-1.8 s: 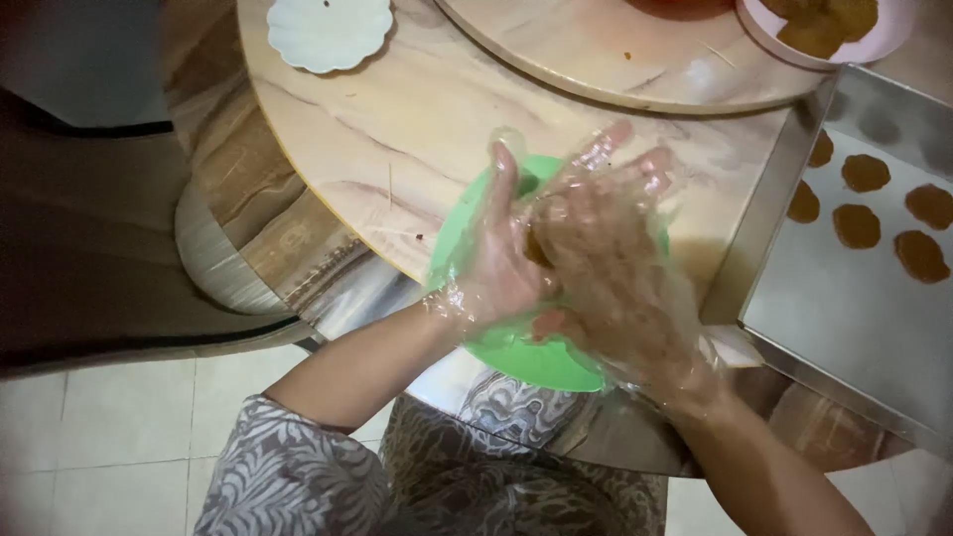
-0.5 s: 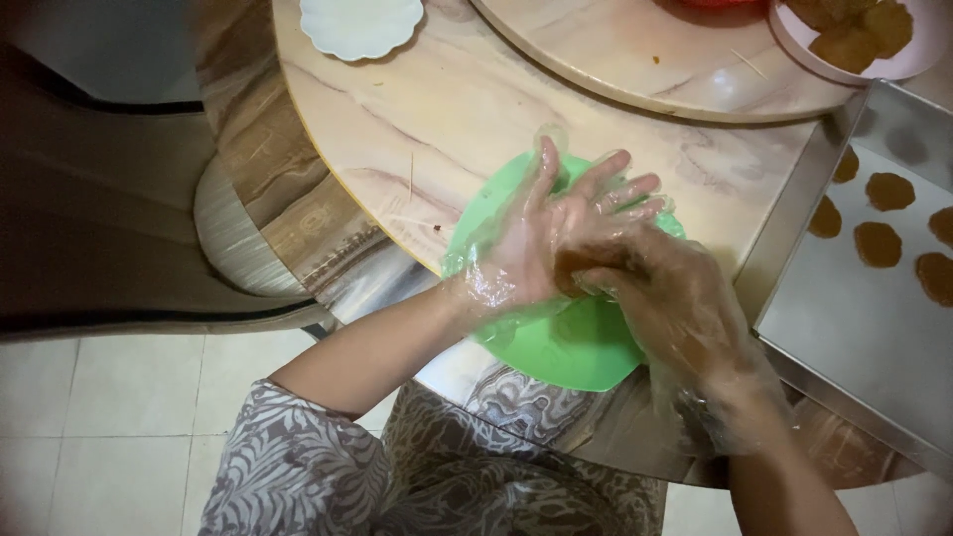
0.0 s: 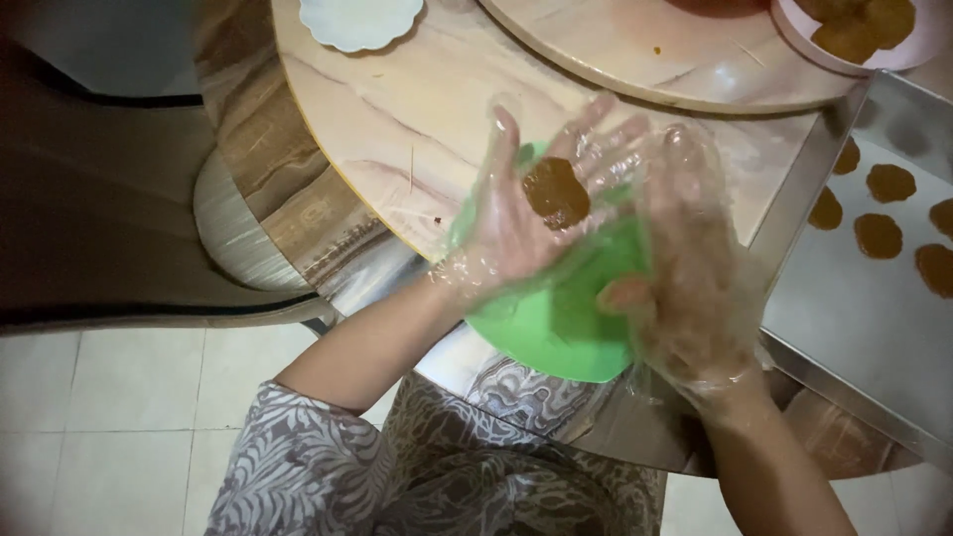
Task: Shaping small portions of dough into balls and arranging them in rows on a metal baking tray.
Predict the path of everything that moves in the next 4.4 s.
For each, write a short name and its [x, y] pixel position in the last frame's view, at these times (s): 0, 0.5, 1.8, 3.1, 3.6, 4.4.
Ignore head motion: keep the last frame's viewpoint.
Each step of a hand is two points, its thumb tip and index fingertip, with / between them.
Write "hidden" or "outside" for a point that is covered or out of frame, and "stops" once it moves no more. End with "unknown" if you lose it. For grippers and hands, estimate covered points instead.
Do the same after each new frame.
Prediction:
brown dough portion: [555, 194] [487, 128] [593, 223] [607, 251] [595, 249] hidden
left hand: [495, 106]/[611, 96] [389, 55]/outside [537, 146]/[634, 147] [566, 154]/[680, 158] [557, 131]/[674, 151] [523, 131]/[635, 133]
right hand: [592, 284]/[615, 200] [708, 165]/[727, 125] [592, 206]/[587, 193] [598, 228]/[592, 215] [596, 229]/[598, 214] [586, 253]/[543, 212]

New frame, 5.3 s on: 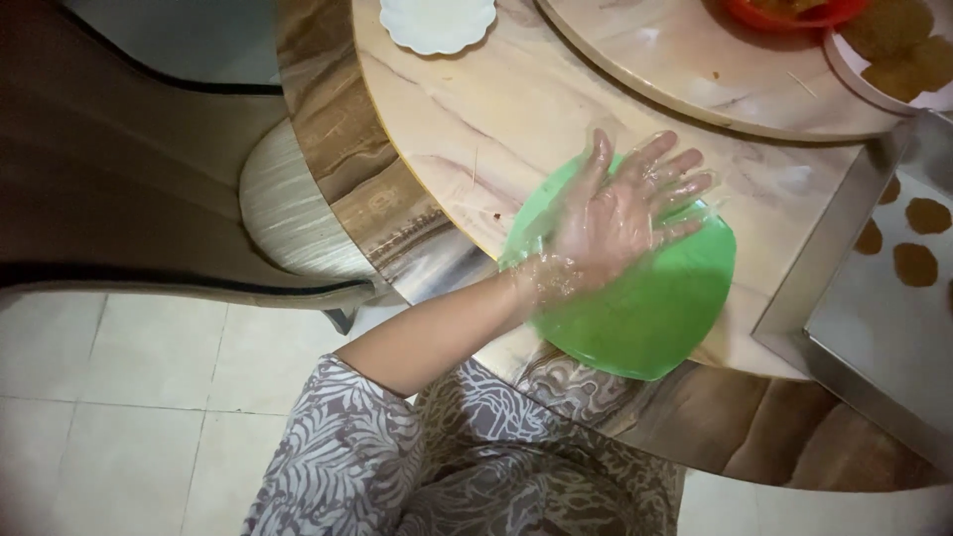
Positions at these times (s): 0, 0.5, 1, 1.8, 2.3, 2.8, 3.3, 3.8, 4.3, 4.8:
brown dough portion: hidden hidden hidden hidden hidden [597, 251] [626, 242] [657, 233] [644, 238] [632, 242]
left hand: [593, 131]/[673, 131] [594, 135]/[668, 141] [582, 146]/[660, 148] [629, 140]/[693, 153] [622, 140]/[683, 151] [519, 33]/outside [582, 25]/[666, 14] [589, 89]/[675, 88] [635, 123]/[716, 159] [615, 136]/[715, 164]

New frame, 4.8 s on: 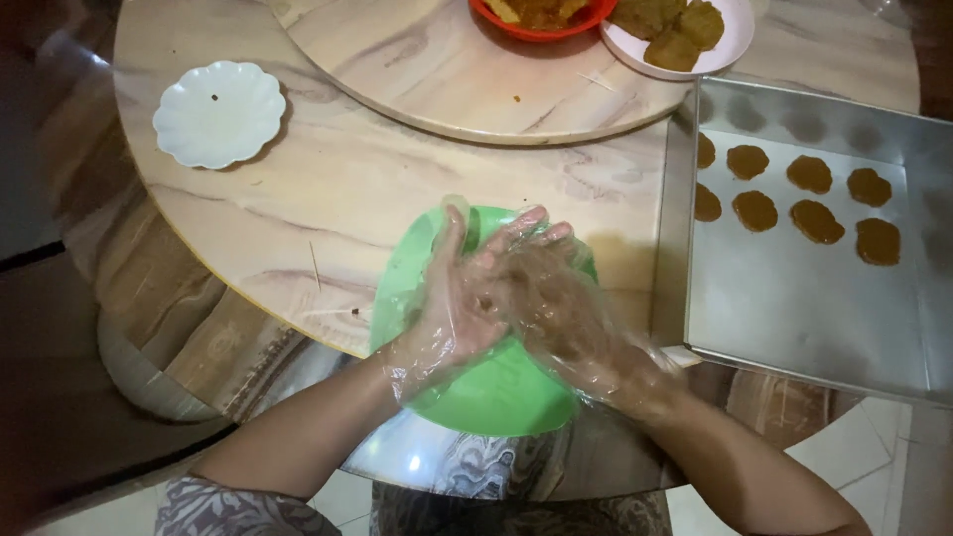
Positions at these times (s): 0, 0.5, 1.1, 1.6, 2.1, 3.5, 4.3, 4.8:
brown dough portion: [488, 305] [489, 301] [489, 296] [495, 310] [526, 296] [482, 283] [494, 289] [495, 293]
left hand: [431, 207]/[536, 200] [428, 206]/[526, 197] [429, 205]/[527, 197] [441, 214]/[542, 209] [454, 206]/[549, 213] [431, 202]/[532, 199] [444, 211]/[542, 208] [451, 207]/[553, 218]
right hand: [498, 291]/[494, 289] [517, 288]/[467, 293] [526, 282]/[481, 263] [477, 304]/[453, 299] [521, 286]/[485, 271] [523, 294]/[490, 302] [484, 292]/[473, 268] [498, 308]/[495, 292]

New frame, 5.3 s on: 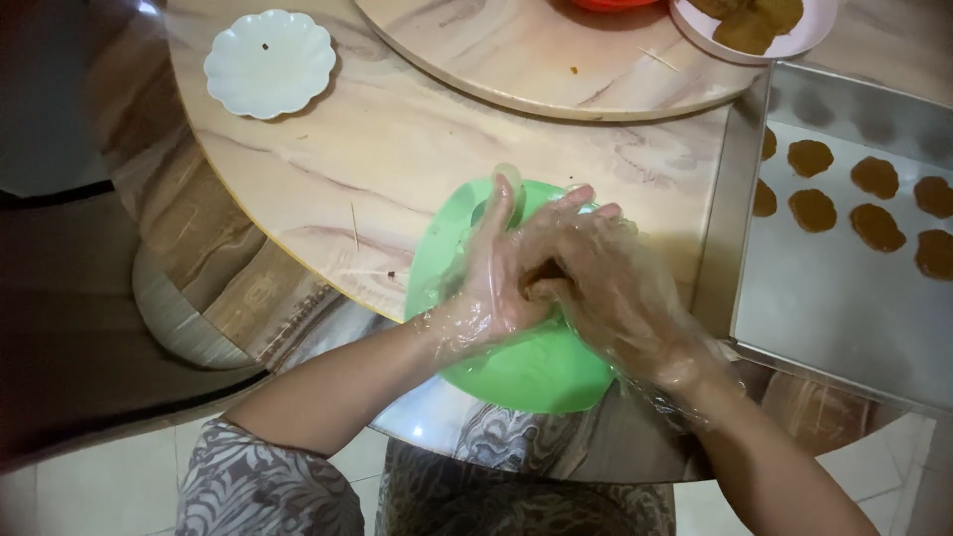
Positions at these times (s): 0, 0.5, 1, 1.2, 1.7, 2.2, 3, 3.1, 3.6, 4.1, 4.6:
brown dough portion: [542, 277] [523, 279] [548, 280] [563, 272] [553, 277] [545, 281] [537, 280] [547, 261] [536, 281] [551, 264] [528, 284]
left hand: [491, 176]/[582, 193] [463, 174]/[568, 171] [477, 183]/[574, 184] [503, 181]/[589, 197] [476, 191]/[571, 199] [498, 192]/[584, 209] [491, 193]/[583, 199] [489, 192]/[582, 203] [492, 189]/[588, 198] [525, 199]/[603, 228] [501, 193]/[584, 205]
right hand: [526, 272]/[522, 265] [551, 275]/[527, 255] [527, 296]/[507, 279] [537, 293]/[524, 281] [556, 257]/[533, 240] [546, 269]/[529, 243] [527, 282]/[522, 268] [534, 275]/[529, 265] [514, 295]/[514, 275] [570, 262]/[546, 248] [524, 297]/[511, 260]

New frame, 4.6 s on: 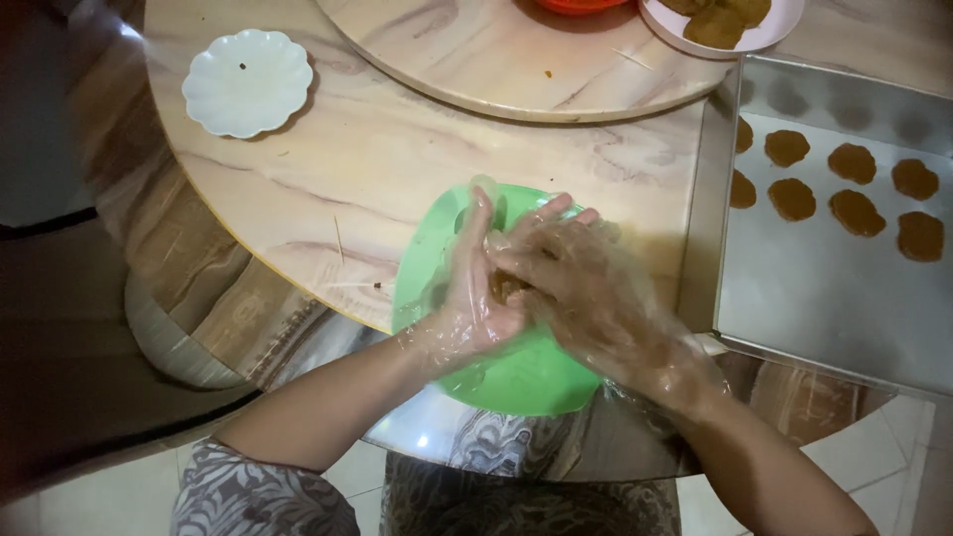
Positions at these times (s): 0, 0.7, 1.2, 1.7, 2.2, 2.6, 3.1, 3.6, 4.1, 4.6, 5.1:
brown dough portion: [508, 283] [522, 276] [525, 258] [523, 268] [522, 276] [497, 277] [507, 258] [514, 268] [521, 278] [497, 253] [505, 280]
left hand: [476, 195]/[561, 203] [484, 197]/[578, 215] [503, 187]/[601, 231] [461, 183]/[568, 186] [484, 187]/[599, 196] [457, 185]/[557, 186] [459, 158]/[547, 205] [472, 195]/[564, 207] [475, 195]/[573, 208] [457, 187]/[556, 189] [442, 180]/[558, 170]
right hand: [503, 296]/[488, 260] [520, 264]/[512, 261] [529, 269]/[534, 243] [507, 299]/[465, 302] [491, 302]/[493, 284] [493, 322]/[482, 289] [498, 292]/[480, 251] [544, 263]/[542, 263] [511, 299]/[514, 254] [532, 298]/[507, 266] [515, 286]/[506, 289]

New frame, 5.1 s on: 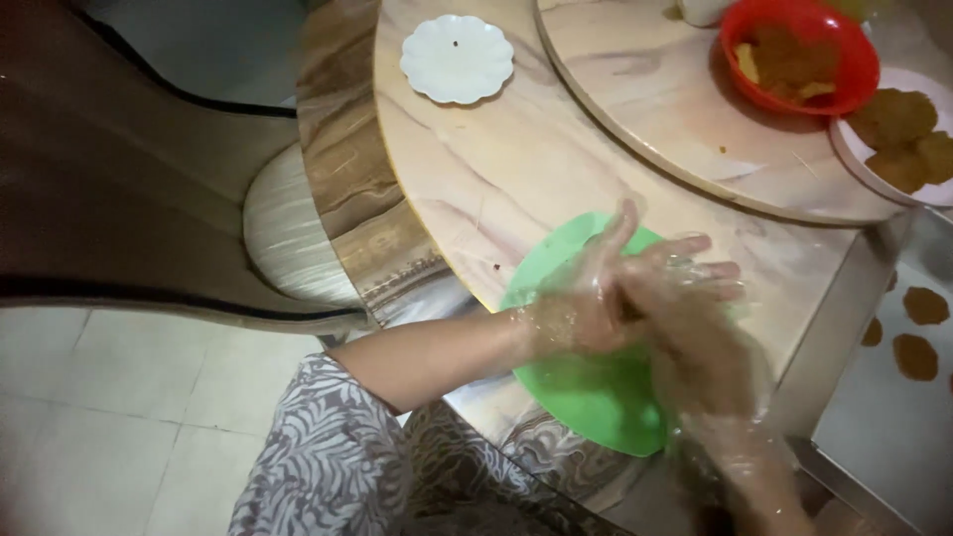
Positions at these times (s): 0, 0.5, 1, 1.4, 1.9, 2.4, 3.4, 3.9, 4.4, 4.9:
brown dough portion: [630, 305] [634, 310] [610, 302] [633, 303] [664, 305] [647, 304] [617, 303] [633, 299] [651, 294] [667, 314]
left hand: [625, 196]/[722, 231] [634, 201]/[716, 253] [624, 195]/[713, 239] [639, 192]/[740, 227] [619, 234]/[720, 250] [587, 189]/[703, 204] [589, 205]/[678, 224] [602, 202]/[695, 226] [627, 203]/[725, 274] [626, 211]/[712, 257]
right hand: [632, 315]/[624, 314] [625, 330]/[635, 288] [665, 279]/[670, 283] [591, 335]/[609, 272] [654, 304]/[671, 300] [579, 345]/[591, 283] [608, 327]/[620, 287] [661, 291]/[661, 282] [642, 306]/[665, 260] [670, 305]/[673, 283]

